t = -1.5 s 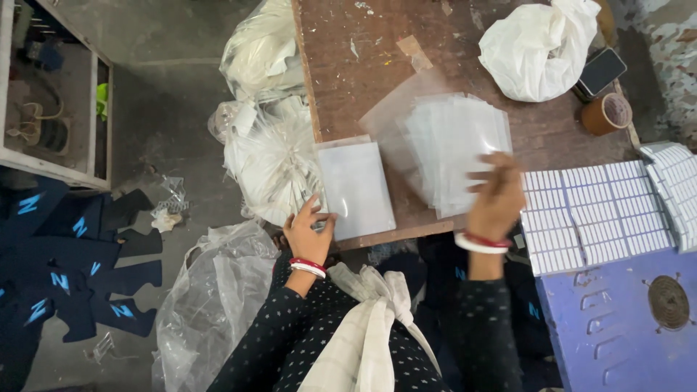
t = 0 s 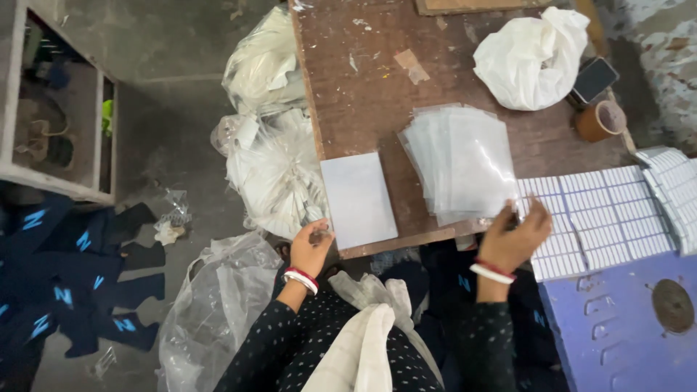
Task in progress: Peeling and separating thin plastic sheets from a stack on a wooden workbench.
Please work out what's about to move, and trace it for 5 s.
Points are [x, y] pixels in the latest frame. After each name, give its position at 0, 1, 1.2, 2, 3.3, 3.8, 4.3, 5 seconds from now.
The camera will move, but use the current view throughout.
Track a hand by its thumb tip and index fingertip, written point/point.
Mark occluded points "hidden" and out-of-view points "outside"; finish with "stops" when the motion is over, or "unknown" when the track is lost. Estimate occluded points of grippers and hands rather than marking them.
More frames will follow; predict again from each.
clear plastic sheet: [358, 199] [486, 161] [478, 165] [478, 165] [478, 165] hidden hidden hidden
clear plastic sheet: hidden [361, 203] [362, 200] [375, 194] [357, 202] [481, 148] [475, 163] [475, 163]
clear plastic sheet: hidden hidden hidden hidden hidden [357, 203] [360, 195] [365, 192]
left hand: [331, 233]/[327, 221] [339, 232]/[331, 221] [344, 230]/[335, 220] [357, 224]/[356, 204] [341, 235]/[335, 218] [339, 233]/[333, 220] [353, 229]/[353, 217] [353, 222]/[354, 210]
right hand: [508, 204]/[527, 196] [525, 185]/[530, 176] [483, 194]/[484, 184] [371, 234]/[371, 222] [377, 227]/[391, 208] [517, 175]/[523, 165] [356, 240]/[365, 219] [365, 231]/[365, 220]

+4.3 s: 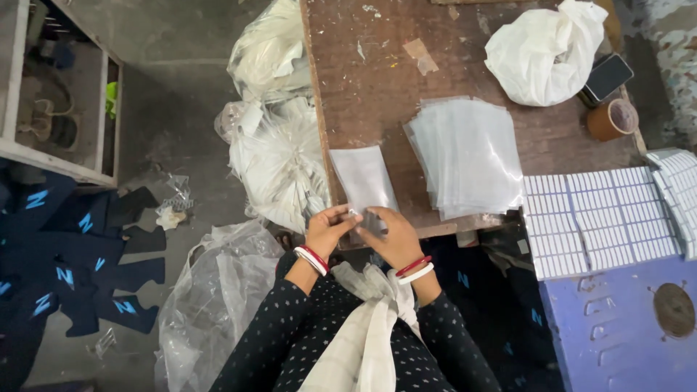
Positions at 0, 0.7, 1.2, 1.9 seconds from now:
clear plastic sheet: [364, 187] [369, 184] [436, 142] [486, 152]
left hand: [356, 221]/[356, 208] [356, 214]/[357, 201] [341, 217]/[337, 207] [344, 223]/[344, 213]
right hand: [359, 232]/[368, 210] [368, 223]/[368, 212] [482, 181]/[481, 163] [370, 231]/[367, 214]

